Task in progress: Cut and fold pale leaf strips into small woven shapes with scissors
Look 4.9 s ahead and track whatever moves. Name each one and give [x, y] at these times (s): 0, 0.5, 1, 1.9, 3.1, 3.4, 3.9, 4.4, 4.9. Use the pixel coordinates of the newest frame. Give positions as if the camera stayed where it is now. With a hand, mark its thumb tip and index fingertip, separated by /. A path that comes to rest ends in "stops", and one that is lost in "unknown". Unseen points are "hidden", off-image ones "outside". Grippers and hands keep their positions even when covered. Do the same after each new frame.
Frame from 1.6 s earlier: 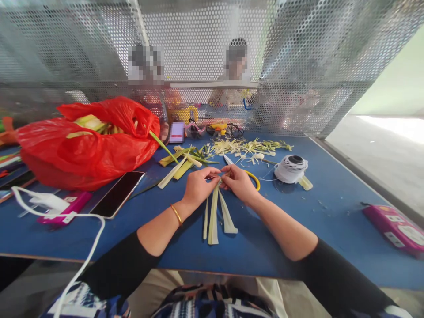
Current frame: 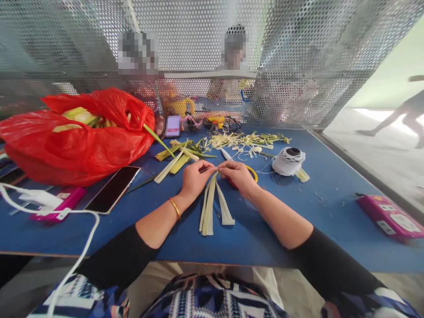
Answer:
bundle of pale leaf strips: [213, 202] [213, 201] [213, 195] [213, 206] [213, 212] [214, 210] [213, 206] stops
left hand: [216, 167]/[214, 170] [217, 168]/[216, 171] [212, 171]/[213, 175] [215, 168]/[214, 174] [225, 180]/[221, 179] [225, 176]/[219, 176] [222, 169]/[218, 170] stops
right hand: [217, 170]/[218, 171] [223, 166]/[221, 168] [227, 162]/[227, 164] [222, 170]/[223, 172] [218, 172]/[218, 174] [222, 166]/[221, 157] [217, 169]/[217, 172] [220, 172]/[213, 170] [219, 169]/[218, 173]

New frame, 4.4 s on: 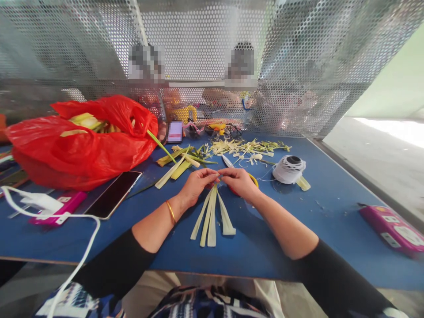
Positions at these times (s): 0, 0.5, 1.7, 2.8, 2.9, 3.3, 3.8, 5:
bundle of pale leaf strips: [213, 213] [210, 213] [209, 208] [210, 210] [209, 211] [210, 199] [211, 204] [210, 209]
left hand: [222, 175]/[217, 176] [220, 176]/[217, 176] [217, 178]/[217, 173] [215, 175]/[215, 177] [215, 175]/[216, 177] [210, 178]/[211, 182] [213, 169]/[209, 173] [213, 173]/[214, 177]
right hand: [221, 179]/[214, 177] [219, 176]/[219, 180] [218, 180]/[217, 175] [216, 177]/[218, 178] [218, 176]/[219, 177] [227, 171]/[226, 171] [225, 174]/[224, 175] [217, 178]/[219, 176]

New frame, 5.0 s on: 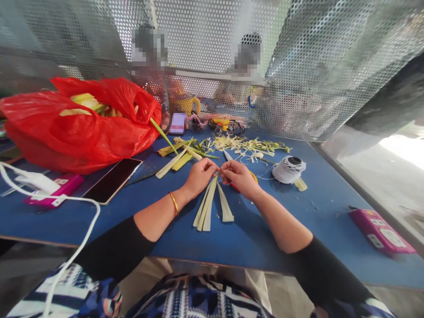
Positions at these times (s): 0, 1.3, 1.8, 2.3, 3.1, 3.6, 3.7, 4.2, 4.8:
bundle of pale leaf strips: [211, 201] [203, 196] [197, 187] [195, 186] [193, 178] stops
red and yellow scissors: [240, 171] [240, 171] [235, 172] [239, 167] [230, 173] [228, 178] stops
left hand: [215, 167]/[217, 171] [218, 168]/[212, 170] [209, 159]/[207, 160] [206, 156]/[204, 156] [194, 145]/[195, 148] [193, 146]/[196, 150] stops
right hand: [220, 172]/[222, 171] [217, 175]/[212, 177] [238, 177]/[237, 173] [242, 173]/[243, 165] [231, 158]/[220, 175] [220, 158]/[210, 183] [220, 159]/[208, 182] [219, 160]/[205, 180] [219, 161]/[203, 181]

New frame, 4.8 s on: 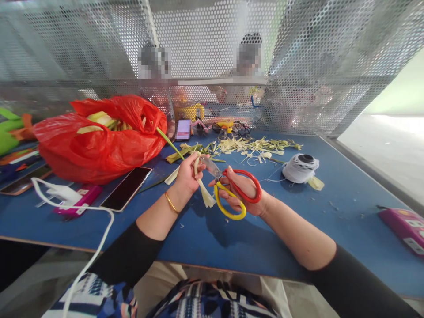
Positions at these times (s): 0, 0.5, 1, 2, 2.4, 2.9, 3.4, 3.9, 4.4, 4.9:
red and yellow scissors: [229, 184] [227, 184] [226, 183] [246, 173] [255, 169] [252, 169] [250, 184] [249, 177] [250, 174] [253, 168]
left hand: [198, 153]/[202, 155] [197, 153]/[201, 155] [198, 153]/[203, 155] [205, 162]/[207, 161] [196, 156]/[198, 155] [196, 155]/[196, 153] [197, 157]/[199, 154] [200, 159]/[202, 157] stops
right hand: [223, 164]/[209, 185] [222, 165]/[209, 185] [221, 168]/[211, 186] [245, 178]/[244, 173] [253, 178]/[249, 174] [254, 176]/[248, 170] [252, 187]/[248, 177] [254, 185]/[251, 175] [255, 184]/[252, 175] [257, 172]/[258, 167]

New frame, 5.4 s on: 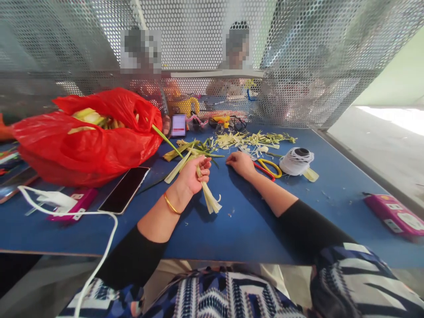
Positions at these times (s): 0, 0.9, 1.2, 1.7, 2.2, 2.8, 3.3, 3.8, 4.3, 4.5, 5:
bundle of pale leaf strips: [206, 190] [207, 191] [206, 191] [208, 191] [211, 187] [237, 169] [221, 154] [221, 163] [226, 168] [228, 165] [237, 161]
left hand: [204, 157]/[209, 159] [207, 158]/[209, 160] [206, 158]/[210, 160] [207, 158]/[211, 160] [203, 157]/[212, 157] [209, 157]/[213, 159] [227, 173]/[234, 178] [231, 177]/[237, 177] [236, 187]/[241, 185] [229, 176]/[238, 180] [234, 170]/[239, 180]
right hand: [228, 162]/[225, 163] [228, 161]/[226, 161] [231, 158]/[228, 158] [240, 146]/[238, 142] [235, 150]/[231, 148] [231, 167]/[234, 172] [252, 137]/[240, 154] [232, 162]/[233, 167] [226, 168]/[232, 175] [231, 164]/[233, 170] [237, 158]/[238, 164]

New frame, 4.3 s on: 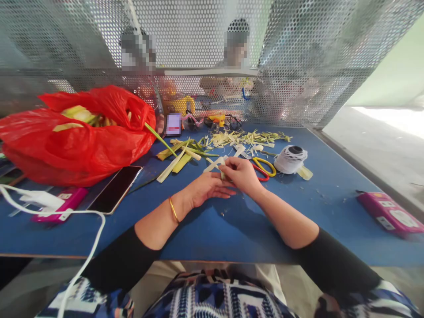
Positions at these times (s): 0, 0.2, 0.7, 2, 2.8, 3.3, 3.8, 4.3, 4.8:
bundle of pale leaf strips: [219, 166] [221, 163] [230, 159] [220, 185] [219, 181] [221, 179] [213, 173] [204, 171] [214, 182]
left hand: [229, 185]/[233, 183] [222, 175]/[231, 178] [226, 168]/[232, 178] [232, 173]/[234, 177] [229, 171]/[235, 176] [232, 173]/[233, 182] [217, 164]/[226, 168] [207, 156]/[215, 154] [219, 167]/[229, 167]
right hand: [219, 166]/[226, 173] [223, 162]/[226, 168] [229, 155]/[231, 161] [223, 158]/[228, 171] [225, 160]/[232, 163] [219, 164]/[228, 162] [225, 160]/[230, 162] [219, 171]/[219, 176] [232, 153]/[230, 156]

